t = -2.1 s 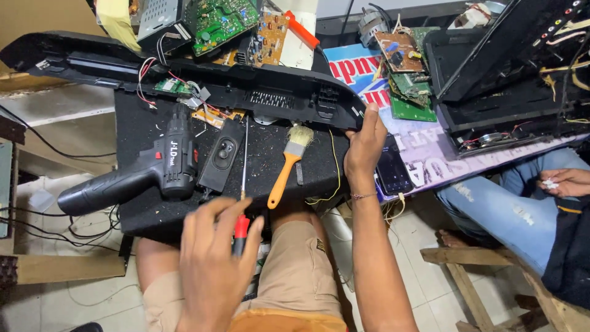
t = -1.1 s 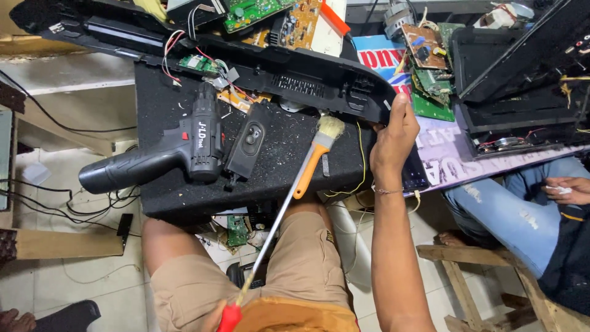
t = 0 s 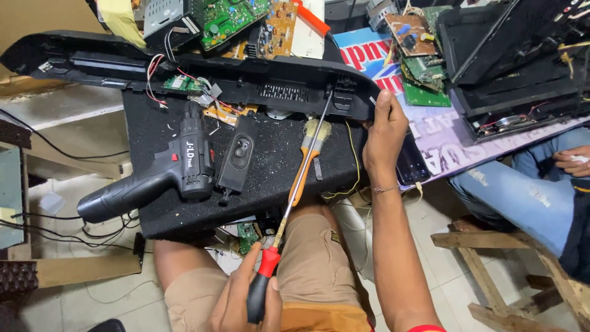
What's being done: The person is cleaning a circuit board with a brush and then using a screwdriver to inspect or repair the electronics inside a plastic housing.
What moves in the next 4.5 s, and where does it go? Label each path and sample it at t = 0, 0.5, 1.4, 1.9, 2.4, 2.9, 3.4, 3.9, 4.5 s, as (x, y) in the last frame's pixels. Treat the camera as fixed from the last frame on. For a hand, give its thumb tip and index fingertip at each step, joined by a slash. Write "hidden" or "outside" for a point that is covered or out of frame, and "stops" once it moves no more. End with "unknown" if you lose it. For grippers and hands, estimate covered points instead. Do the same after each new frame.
long screwdriver with red and black handle: (288, 212) (295, 214) (311, 216) (300, 218) (304, 220) (314, 217) (314, 214) (318, 214) (309, 198)
long black plastic housing: (195, 77) (200, 75) (202, 75) (206, 76) (205, 76) (202, 75) (208, 77) (204, 75) (203, 77)
left hand: (265, 275)/(260, 245) (287, 323)/(270, 273) (307, 316)/(311, 292) (282, 331)/(285, 292) (288, 328)/(295, 295) (342, 320)/(320, 293) (312, 313)/(318, 293) (331, 297)/(328, 277) (290, 249)/(305, 257)
right hand: (386, 93)/(366, 102) (379, 93)/(371, 89) (382, 93)/(369, 102) stops

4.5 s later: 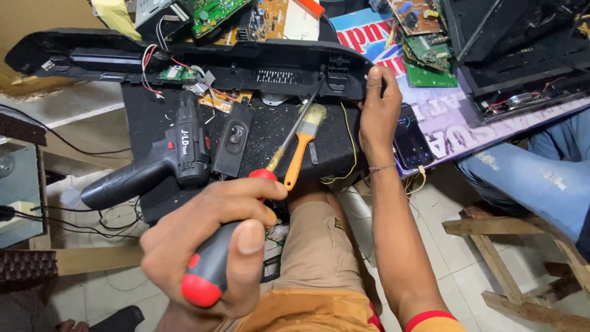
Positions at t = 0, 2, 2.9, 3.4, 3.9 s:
long screwdriver with red and black handle: (271, 168) hidden (271, 19) hidden hidden
long black plastic housing: (192, 65) (110, 61) (208, 67) (188, 65) (219, 70)
right hand: (376, 70)/(365, 82) (373, 69)/(365, 80) (375, 66)/(363, 74) (381, 66)/(369, 67) (377, 66)/(366, 75)

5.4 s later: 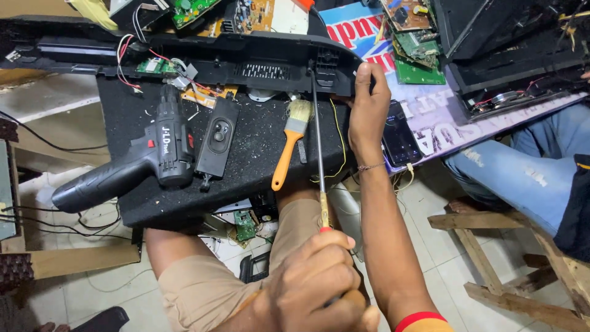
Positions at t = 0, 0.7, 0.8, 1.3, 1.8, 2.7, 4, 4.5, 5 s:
long screwdriver with red and black handle: (323, 194) (331, 206) (300, 199) (314, 204) (231, 235) (195, 194) (246, 199) (259, 196) (254, 198)
left hand: (377, 306)/(341, 305) (395, 302)/(369, 310) (368, 289)/(344, 289) (362, 328)/(340, 315) (225, 322)/(233, 301) (191, 283)/(207, 269) (236, 268)/(236, 235) (250, 263)/(243, 232) (248, 266)/(241, 236)

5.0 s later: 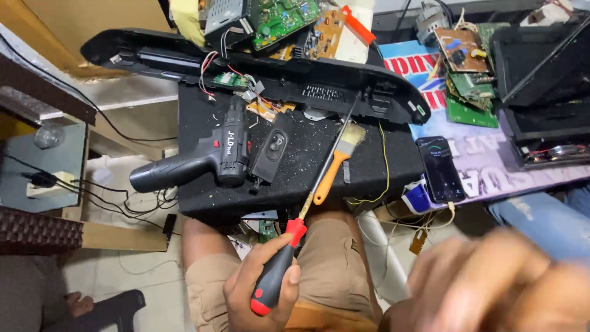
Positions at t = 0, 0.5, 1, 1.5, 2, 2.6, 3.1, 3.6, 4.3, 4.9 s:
long screwdriver with red and black handle: (306, 207) (277, 212) (283, 207) (308, 217) (344, 201) (344, 208) (312, 210) (332, 204) (332, 210) (304, 211)
long black plastic housing: (254, 74) (254, 74) (257, 69) (261, 71) (266, 71) (269, 75) stops
left hand: (293, 269)/(288, 239) (259, 284)/(261, 258) (254, 267)/(267, 284) (270, 292)/(277, 293) (341, 282)/(333, 255) (339, 287)/(333, 263) (282, 297)/(282, 269) (318, 279)/(314, 251) (314, 285)/(311, 263) (274, 301)/(273, 272)
right hand: (541, 265)/(481, 268) (439, 102)/(460, 81) (421, 103)/(423, 87) (415, 109)/(418, 90) (406, 112)/(417, 91) stops

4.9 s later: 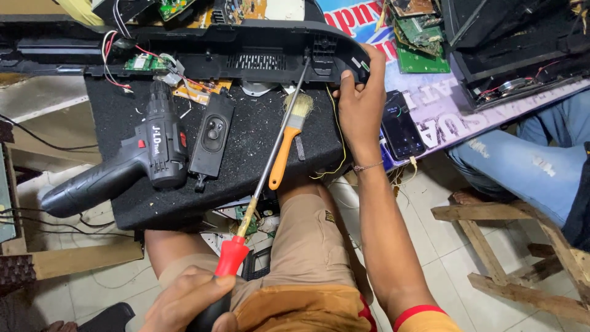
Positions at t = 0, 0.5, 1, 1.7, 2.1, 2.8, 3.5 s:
long screwdriver with red and black handle: (253, 203) (262, 197) (278, 199) (342, 205) (279, 210) (219, 226) (225, 209)
long black plastic housing: (173, 53) (173, 49) (170, 51) (162, 53) (164, 51) (159, 48) (154, 54)
left hand: (231, 309)/(227, 276) (244, 298)/(235, 267) (269, 295)/(265, 260) (387, 294)/(369, 275) (280, 306)/(259, 317) outside/(167, 316) (174, 287)/(188, 267)
right hand: (348, 72)/(357, 48) (347, 72)/(357, 49) (352, 72)/(358, 45) (351, 73)/(358, 47) (360, 73)/(358, 48) (355, 70)/(355, 48) (352, 75)/(372, 48)

